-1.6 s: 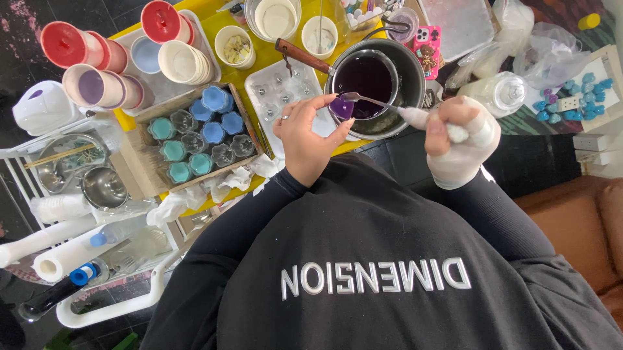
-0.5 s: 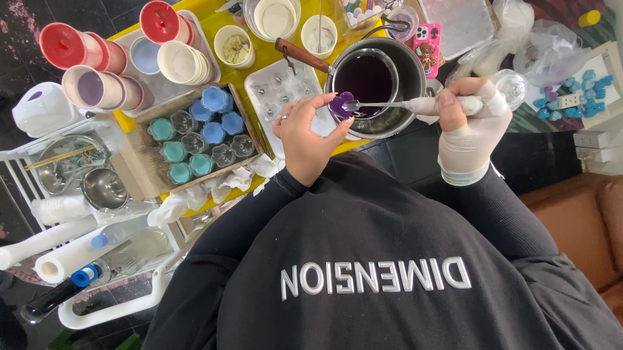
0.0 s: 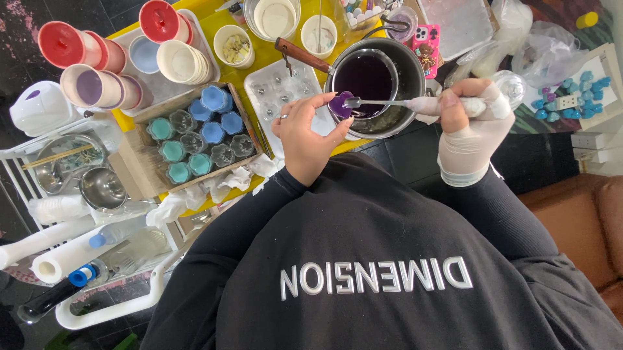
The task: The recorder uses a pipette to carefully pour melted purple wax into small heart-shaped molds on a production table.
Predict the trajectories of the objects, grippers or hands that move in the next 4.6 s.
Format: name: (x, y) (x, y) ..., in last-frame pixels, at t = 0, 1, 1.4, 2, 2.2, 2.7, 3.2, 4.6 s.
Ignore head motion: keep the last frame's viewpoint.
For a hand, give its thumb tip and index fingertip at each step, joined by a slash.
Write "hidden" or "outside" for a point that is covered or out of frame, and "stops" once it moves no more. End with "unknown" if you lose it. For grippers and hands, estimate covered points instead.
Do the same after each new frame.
metal spoon with white-wrapped handle: (416, 104) (419, 88) (424, 92) (408, 111) (402, 120) (434, 99) (428, 92) (413, 86)
small clear heart-shaped mold: (343, 105) (341, 106) (341, 106) (342, 108) (342, 108) (334, 109) (302, 127) (291, 144)
left hand: (349, 124)/(333, 98) (348, 123)/(331, 99) (350, 125)/(333, 99) (350, 126)/(334, 100) (350, 125)/(333, 100) (341, 125)/(327, 104) (311, 143)/(295, 123) (300, 157)/(283, 142)
right hand: (450, 95)/(449, 102) (451, 77)/(450, 80) (468, 78)/(464, 80) (435, 113)/(440, 117) (426, 125)/(432, 130) (474, 103)/(471, 109) (463, 86)/(463, 92) (435, 83)/(439, 85)

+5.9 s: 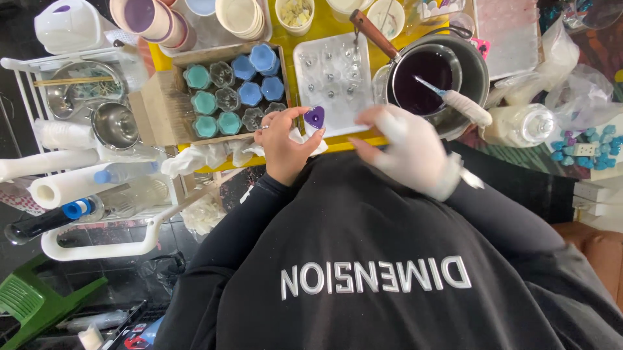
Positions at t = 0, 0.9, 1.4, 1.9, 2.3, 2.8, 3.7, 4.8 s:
small clear heart-shaped mold: (314, 118) (305, 114) (324, 118) (330, 127) (327, 129) (320, 126) (317, 126) (301, 129)
left hand: (322, 133)/(307, 112) (315, 133)/(296, 101) (272, 131)/(270, 109) (282, 152)/(289, 142) (279, 151)/(281, 150) (276, 153)/(275, 147) (274, 155)/(276, 142) (273, 150)/(275, 148)
right hand: (355, 145)/(362, 123) (304, 125)/(309, 100) (319, 128)/(330, 101) (326, 133)/(337, 115) (324, 135)/(335, 116) (317, 134)/(327, 114) (316, 135)/(325, 113) (309, 160)/(309, 149)

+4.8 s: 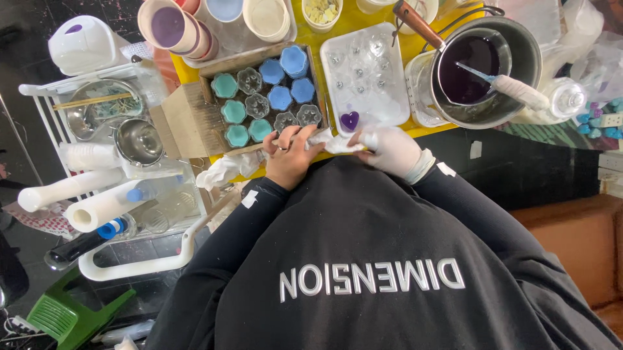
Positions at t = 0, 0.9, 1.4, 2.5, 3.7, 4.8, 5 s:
metal spoon with white-wrapped handle: (500, 83) (500, 83) (500, 83) (500, 83) (500, 83) (489, 52) (487, 48)
small clear heart-shaped mold: hidden hidden hidden (424, 121) (424, 131) (366, 112) (370, 114)
left hand: (317, 145)/(318, 142) (319, 147)/(320, 147) (362, 130)/(356, 117) (415, 139)/(422, 104) (422, 152)/(424, 112) (371, 129)/(364, 94) (375, 132)/(367, 97)
right hand: (357, 152)/(355, 140) (372, 159)/(370, 144) (465, 154)/(461, 144) (469, 147)/(474, 118) (467, 144)/(512, 89) (505, 54)/(528, 41) (493, 45)/(505, 26)

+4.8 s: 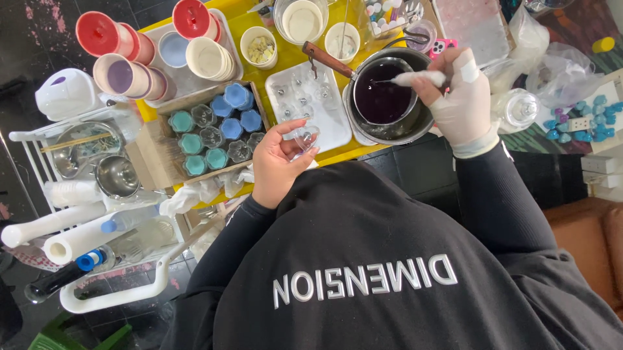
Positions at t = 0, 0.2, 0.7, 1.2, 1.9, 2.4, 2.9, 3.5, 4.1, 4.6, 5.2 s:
metal spoon with white-wrapped handle: (406, 79) (406, 75) (444, 83) (438, 86) (475, 73) (478, 75) (471, 90) (444, 85) (466, 77) (456, 93) (463, 84)
small clear heart-shaped mold: (307, 138) (311, 140) (331, 133) (354, 119) (379, 97) (386, 96) (382, 96) (373, 99) (375, 98) (380, 98) (375, 99)
left hand: (313, 153)/(303, 123) (317, 155)/(307, 125) (342, 148)/(323, 123) (362, 135)/(343, 110) (389, 117)/(372, 89) (396, 115)/(379, 88) (393, 114)/(375, 87) (383, 117)/(362, 92) (386, 117)/(366, 91) (391, 117)/(371, 91) (385, 116)/(366, 91)
right hand: (413, 81)/(432, 68) (405, 74)/(413, 57) (478, 71)/(481, 72) (472, 68)/(470, 74) (525, 52)/(522, 56) (523, 60)/(525, 59) (499, 88)/(508, 94) (473, 73)/(475, 75) (513, 58)/(510, 60) (496, 92)/(500, 93) (500, 77)/(502, 79)

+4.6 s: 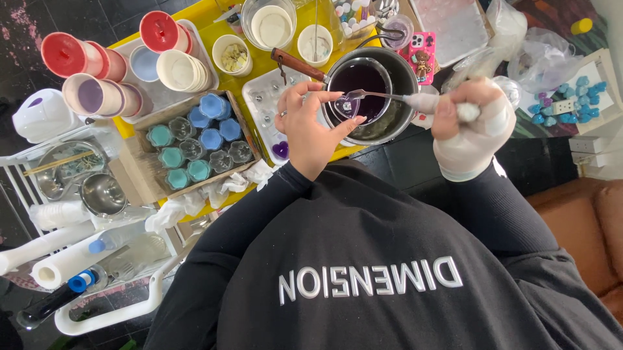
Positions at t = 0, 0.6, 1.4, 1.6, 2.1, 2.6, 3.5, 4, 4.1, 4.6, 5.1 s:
metal spoon with white-wrapped handle: (413, 100) (427, 86) (425, 79) (427, 83) (414, 110) (426, 83) (422, 86) (407, 109) (420, 99) (413, 84) (423, 81)
right hand: (453, 95)/(457, 96) (462, 75)/(465, 78) (466, 59)/(464, 63) (473, 62)/(470, 68) (444, 108)/(455, 110) (459, 70)/(461, 71) (469, 67)/(468, 69) (426, 116)/(439, 121) (447, 101)/(458, 98) (446, 70)/(445, 74) (468, 63)/(465, 66)

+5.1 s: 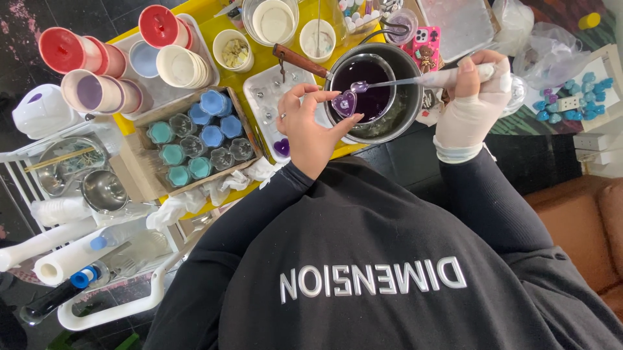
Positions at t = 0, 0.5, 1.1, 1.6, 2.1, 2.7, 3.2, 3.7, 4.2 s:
metal spoon with white-wrapped handle: (424, 80) (408, 111) (412, 87) (425, 80) (411, 105) (422, 87) (422, 76) (415, 95) (421, 97)
right hand: (470, 62)/(467, 64) (440, 111)/(447, 112) (443, 73)/(446, 73) (467, 67)/(466, 65) (447, 106)/(454, 104) (453, 83)/(455, 86) (462, 60)/(463, 59) (453, 86)/(455, 88) (451, 103)/(457, 98)

